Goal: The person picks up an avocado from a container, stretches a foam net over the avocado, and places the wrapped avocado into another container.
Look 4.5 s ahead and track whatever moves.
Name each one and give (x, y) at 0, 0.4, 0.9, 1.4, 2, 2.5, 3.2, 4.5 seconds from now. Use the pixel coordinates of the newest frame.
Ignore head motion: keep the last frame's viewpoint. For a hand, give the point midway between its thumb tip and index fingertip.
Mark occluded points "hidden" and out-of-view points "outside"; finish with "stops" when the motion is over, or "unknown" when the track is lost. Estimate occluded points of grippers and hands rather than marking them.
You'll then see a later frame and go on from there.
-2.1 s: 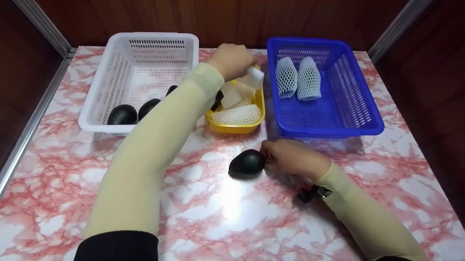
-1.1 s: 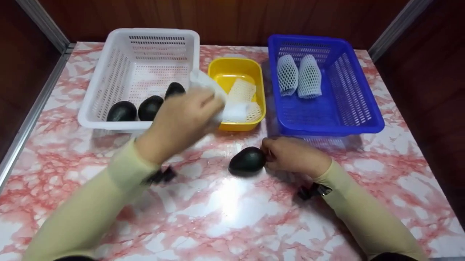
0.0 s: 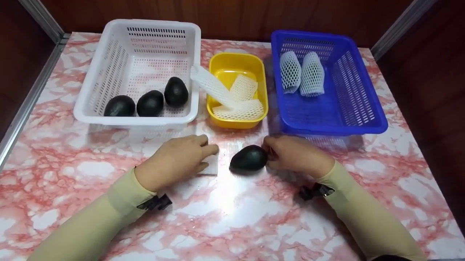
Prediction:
dark avocado: (249, 158) (249, 158) (249, 158) (249, 158) (249, 158) (250, 152) (244, 156) (239, 157)
white foam net: (207, 165) (209, 160) (209, 164) (210, 165) (215, 164) (219, 159) (223, 157) (229, 160)
left hand: (214, 158) (214, 161) (213, 153) (214, 161) (223, 159) (230, 152) (233, 149) (243, 154)
right hand: (270, 158) (270, 160) (270, 160) (270, 160) (261, 154) (252, 153) (247, 155) (248, 154)

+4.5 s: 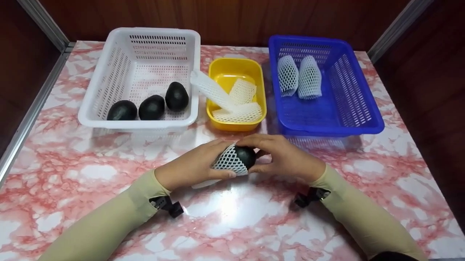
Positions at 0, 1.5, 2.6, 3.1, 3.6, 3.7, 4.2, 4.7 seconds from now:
dark avocado: (238, 158) (234, 167) (237, 168) (265, 135) (265, 126) (264, 126) (250, 149) (250, 155)
white foam net: (229, 161) (236, 166) (234, 170) (258, 133) (263, 120) (262, 120) (243, 149) (242, 157)
left hand: (242, 156) (241, 169) (243, 168) (236, 183) (235, 181) stops
right hand: (247, 156) (247, 160) (237, 172) (263, 131) (271, 110) (271, 110) (247, 148) (249, 157)

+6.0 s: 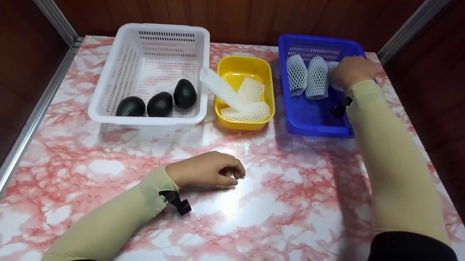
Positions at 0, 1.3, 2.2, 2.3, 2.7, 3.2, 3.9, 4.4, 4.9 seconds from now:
dark avocado: (131, 107) (131, 107) (131, 107) (131, 107) (131, 107) (131, 107) (131, 107) (140, 105) (141, 105)
left hand: (244, 179) (243, 178) (245, 179) (245, 180) (247, 168) (223, 123) (144, 99) (148, 107) (147, 109)
right hand: (341, 68) (254, 163) (255, 178) stops

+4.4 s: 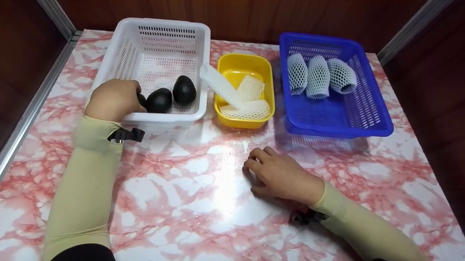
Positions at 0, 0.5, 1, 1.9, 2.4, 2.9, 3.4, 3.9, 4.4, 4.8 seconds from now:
dark avocado: (139, 101) (140, 101) (139, 91) (160, 88) (187, 101) (209, 114) (233, 138) (251, 158) stops
left hand: (146, 103) (145, 105) (144, 90) (171, 87) (197, 100) (221, 112) (245, 140) (261, 160) stops
right hand: (253, 176) (253, 177) (253, 176) (253, 176) (253, 176) (253, 176) (257, 175) (269, 170) stops

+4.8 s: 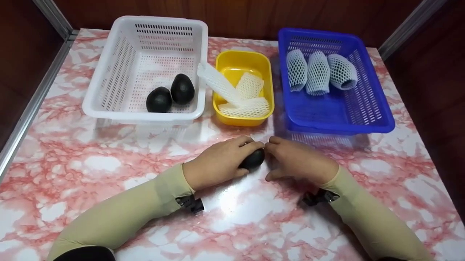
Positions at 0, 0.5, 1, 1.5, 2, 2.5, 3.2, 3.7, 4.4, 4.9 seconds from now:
dark avocado: (251, 157) (250, 155) (249, 152) (249, 153) (248, 152) (247, 150) (242, 148) stops
white foam net: (219, 83) (219, 83) (219, 83) (219, 83) (219, 83) (219, 83) (219, 83) (225, 88) (226, 82) (209, 119)
left hand: (261, 157) (260, 155) (257, 153) (258, 152) (257, 151) (257, 149) (233, 85) (221, 80) (211, 77) (193, 123)

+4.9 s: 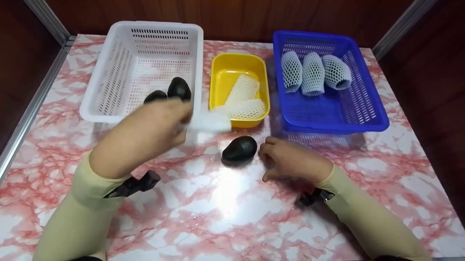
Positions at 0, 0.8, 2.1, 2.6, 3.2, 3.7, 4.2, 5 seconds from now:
dark avocado: (239, 149) (239, 149) (239, 149) (239, 149) (239, 149) (239, 149) (239, 149) (230, 145)
white foam net: (205, 121) (210, 155) (216, 157) (216, 156) (207, 152) (215, 153) (214, 154) (212, 157)
left hand: (189, 125) (207, 150) (209, 154) (215, 158) (203, 149) (214, 154) (214, 151) (215, 149)
right hand: (267, 169) (266, 169) (266, 169) (266, 169) (266, 170) (267, 170) (260, 153) (233, 144)

